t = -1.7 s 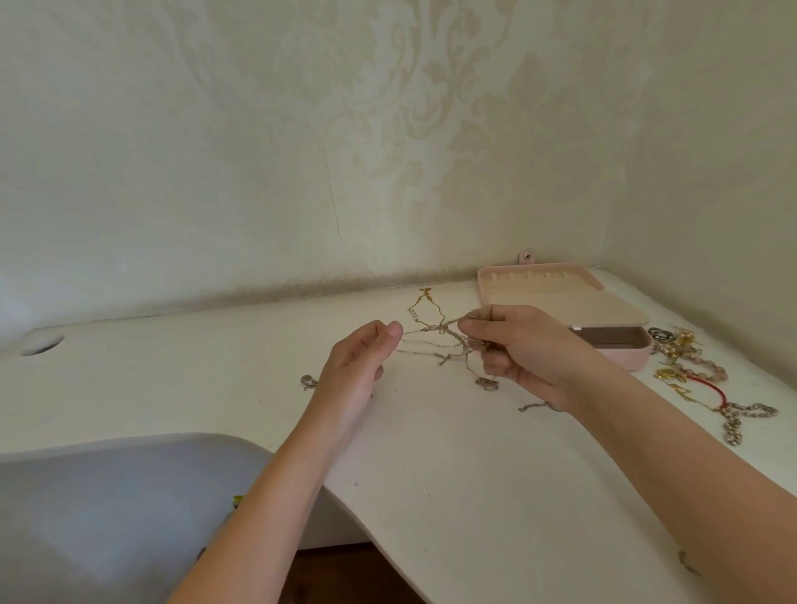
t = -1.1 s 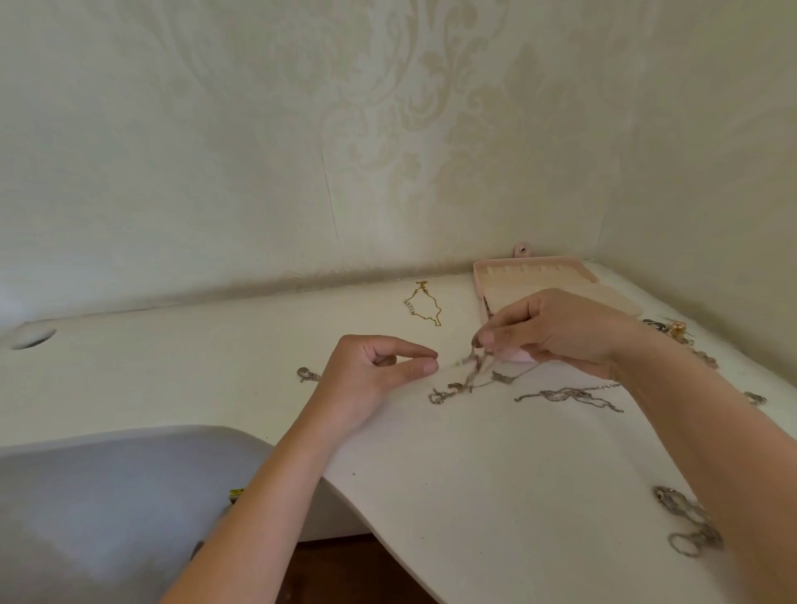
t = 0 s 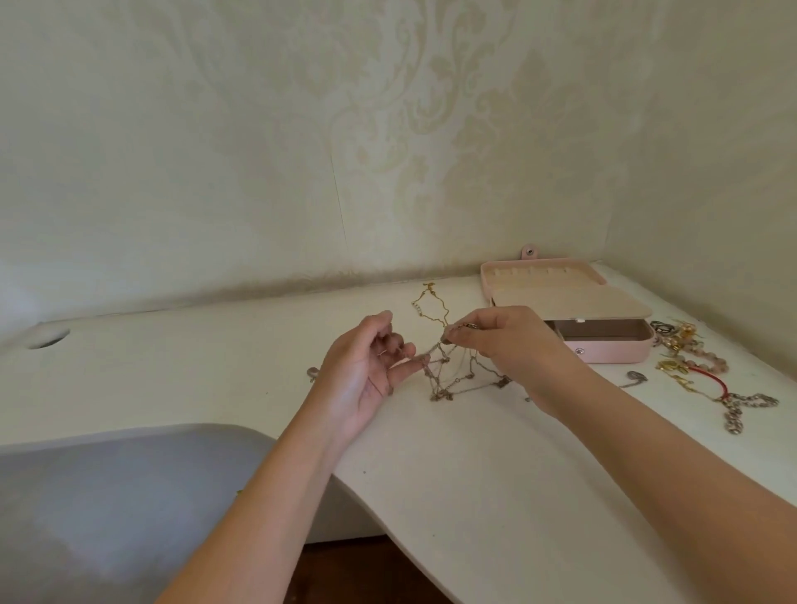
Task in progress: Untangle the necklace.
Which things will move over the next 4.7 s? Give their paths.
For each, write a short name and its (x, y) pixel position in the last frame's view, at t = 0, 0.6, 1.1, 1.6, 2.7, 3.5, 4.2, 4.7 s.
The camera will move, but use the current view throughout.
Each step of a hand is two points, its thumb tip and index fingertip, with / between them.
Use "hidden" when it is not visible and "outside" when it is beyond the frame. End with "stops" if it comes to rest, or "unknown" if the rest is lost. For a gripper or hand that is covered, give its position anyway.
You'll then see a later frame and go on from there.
tangled thin chain necklace: (448, 367) (468, 373) (428, 368) (437, 383) (400, 387) (396, 401) (399, 402) (402, 399)
left hand: (390, 315)/(384, 334) (431, 339)/(439, 369) (381, 327)/(390, 343) (426, 357)/(386, 343) (369, 340)/(361, 349) (379, 360)/(363, 342) (389, 358)/(373, 337) (424, 383)/(403, 307)
right hand: (445, 327)/(441, 336) (470, 305)/(449, 323) (453, 327)/(443, 333) (457, 330)/(436, 333) (430, 370)/(426, 368) (423, 422)/(406, 390) (430, 413)/(415, 409) (436, 385)/(417, 390)

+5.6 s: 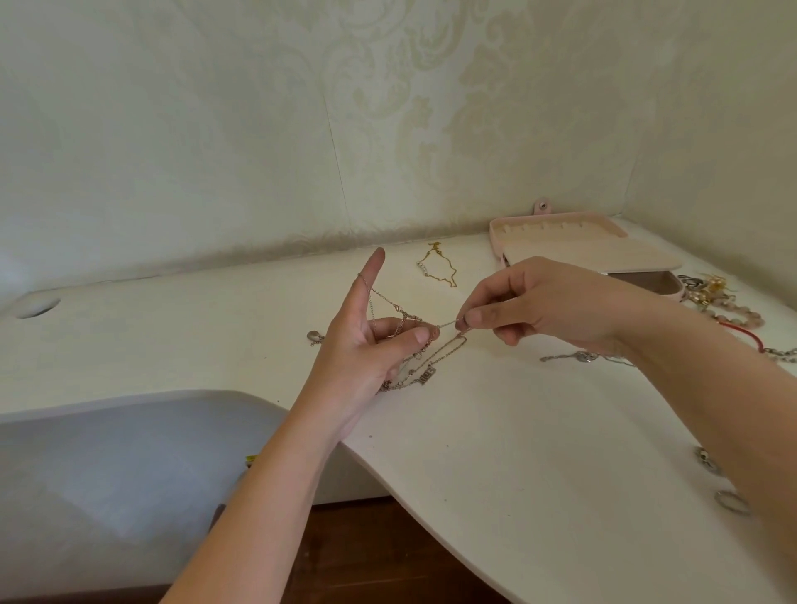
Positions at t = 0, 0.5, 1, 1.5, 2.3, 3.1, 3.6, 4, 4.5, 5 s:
left hand: (429, 335)/(386, 248) (437, 341)/(392, 244) (426, 338)/(393, 247) (425, 329)/(388, 254) (415, 324)/(391, 271) (410, 312)/(382, 257) (410, 308)/(385, 263) (418, 309)/(390, 265) (421, 318)/(398, 269) (418, 316)/(398, 256)
right hand: (464, 324)/(454, 331) (465, 322)/(458, 333) (456, 346)/(441, 345) (417, 342)/(419, 337) (422, 338)/(433, 337) (435, 330)/(413, 322) (415, 323)/(409, 322) (422, 316)/(422, 322) (445, 291)/(435, 298) (446, 289)/(446, 295)

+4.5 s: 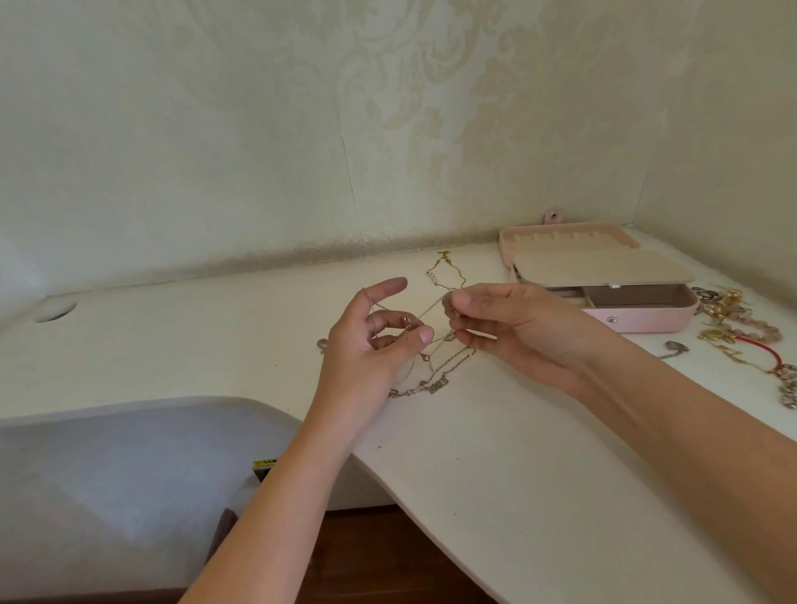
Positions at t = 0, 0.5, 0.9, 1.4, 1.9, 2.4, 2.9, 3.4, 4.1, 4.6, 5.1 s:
left hand: (431, 329)/(409, 279) (429, 326)/(409, 267) (402, 312)/(400, 258) (398, 315)/(419, 272) (433, 327)/(420, 265) (426, 322)/(411, 274) (417, 318)/(432, 288) (410, 314)/(418, 281) (408, 313)/(401, 256) (424, 319)/(402, 262) (410, 318)/(396, 259)
right hand: (456, 303)/(446, 309) (457, 300)/(457, 306) (437, 357)/(434, 362) (408, 349)/(412, 353) (430, 317)/(427, 321) (433, 313)/(430, 320) (426, 319)/(425, 327) (416, 325)/(422, 332) (419, 351)/(420, 336) (419, 330)/(421, 324) (412, 319)/(415, 320)

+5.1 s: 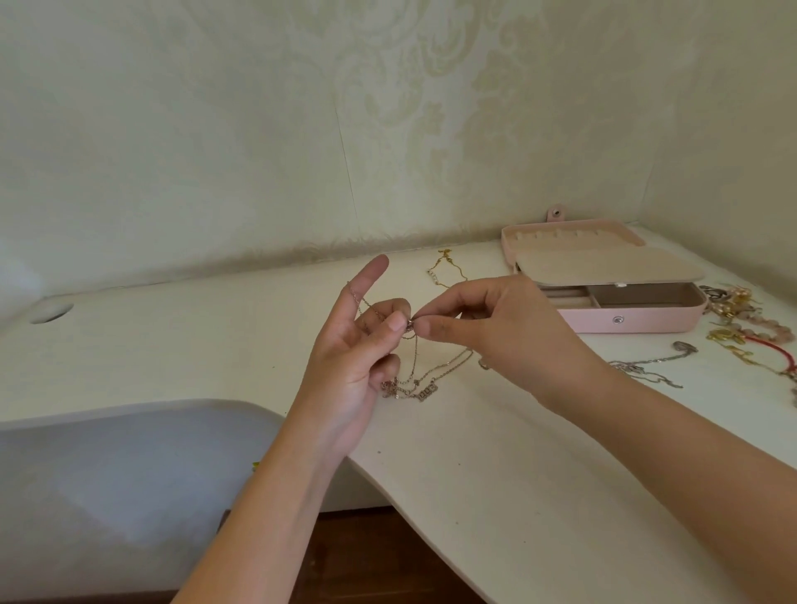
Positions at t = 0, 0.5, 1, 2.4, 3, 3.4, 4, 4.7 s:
tangled thin chain necklace: (415, 361) (428, 367) (438, 349) (436, 387) (441, 394) (444, 396) (508, 375) (502, 380)
left hand: (410, 319)/(396, 258) (434, 339)/(425, 270) (435, 321)/(415, 271) (409, 335)/(422, 312) (439, 379)/(421, 286) (452, 379)/(414, 276) (431, 320)/(435, 359) (501, 351)/(506, 355)
right hand: (412, 320)/(415, 322) (434, 323)/(440, 331) (444, 299)/(449, 322) (444, 335)/(472, 370) (470, 362)/(467, 382) (450, 375)/(450, 368) (500, 336)/(491, 333) (491, 352)/(495, 340)

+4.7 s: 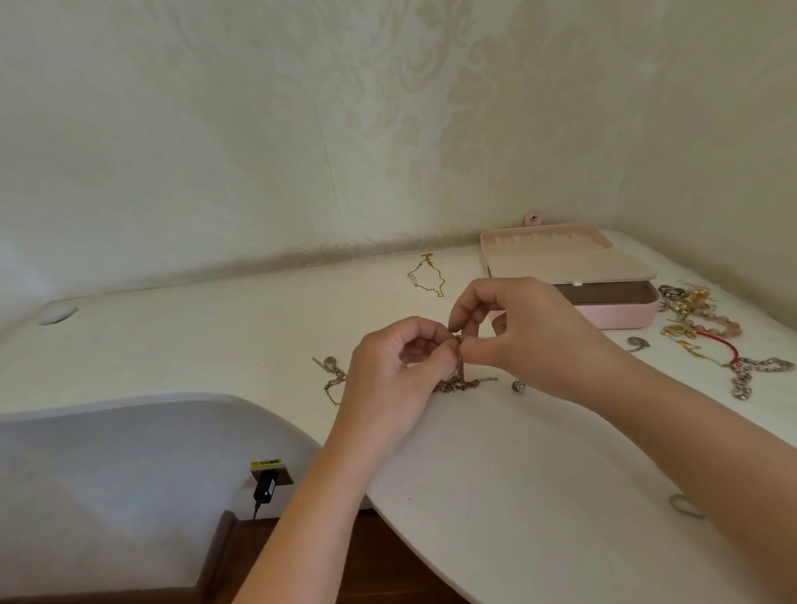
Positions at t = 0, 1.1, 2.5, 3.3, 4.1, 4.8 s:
tangled thin chain necklace: (457, 371) (442, 359) (431, 368) (482, 354) (500, 360) (442, 346)
left hand: (459, 345)/(461, 348) (434, 328)/(426, 336) (374, 300)/(400, 297) (402, 311)/(419, 327) (471, 342)/(476, 325) (460, 321)/(450, 336)
right hand: (447, 346)/(449, 333) (457, 326)/(460, 327) (514, 276)/(525, 301) (578, 194)/(571, 222) (531, 222)/(525, 254) (533, 262)/(550, 277)

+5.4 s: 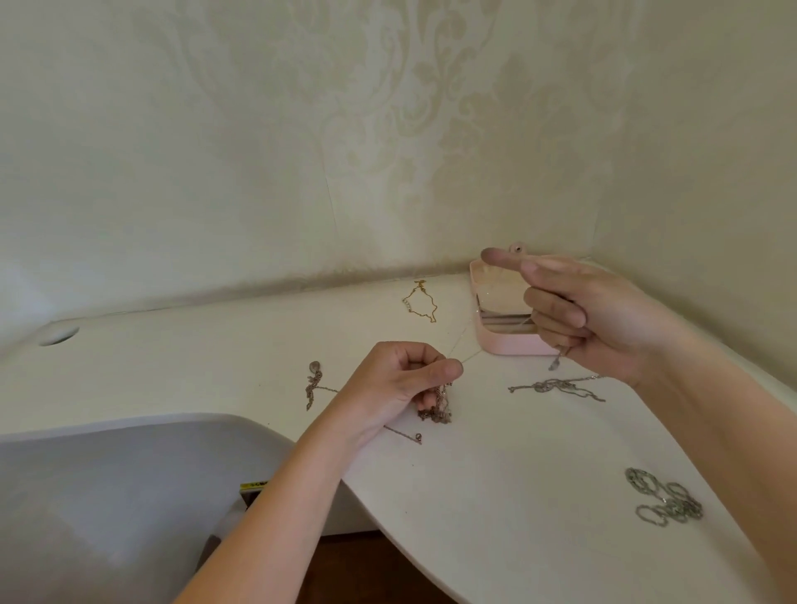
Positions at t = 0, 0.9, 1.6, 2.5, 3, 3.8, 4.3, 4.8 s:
tangled thin chain necklace: (438, 396) (434, 380) (436, 379) (434, 340) (410, 337) (404, 325) (423, 341) (418, 342)
left hand: (463, 371)/(447, 381) (441, 334)/(433, 361) (434, 328)/(426, 363) (422, 321)/(414, 330) (393, 318)/(393, 301) (397, 311)/(398, 273) (422, 341)/(435, 280) (416, 337)/(423, 272)
right hand: (521, 266)/(485, 255) (428, 356)/(436, 355) (432, 352)/(452, 372) (447, 318)/(476, 336) (477, 307)/(450, 307) (478, 346)/(473, 365) (486, 356)/(467, 353) (418, 363)/(424, 372)

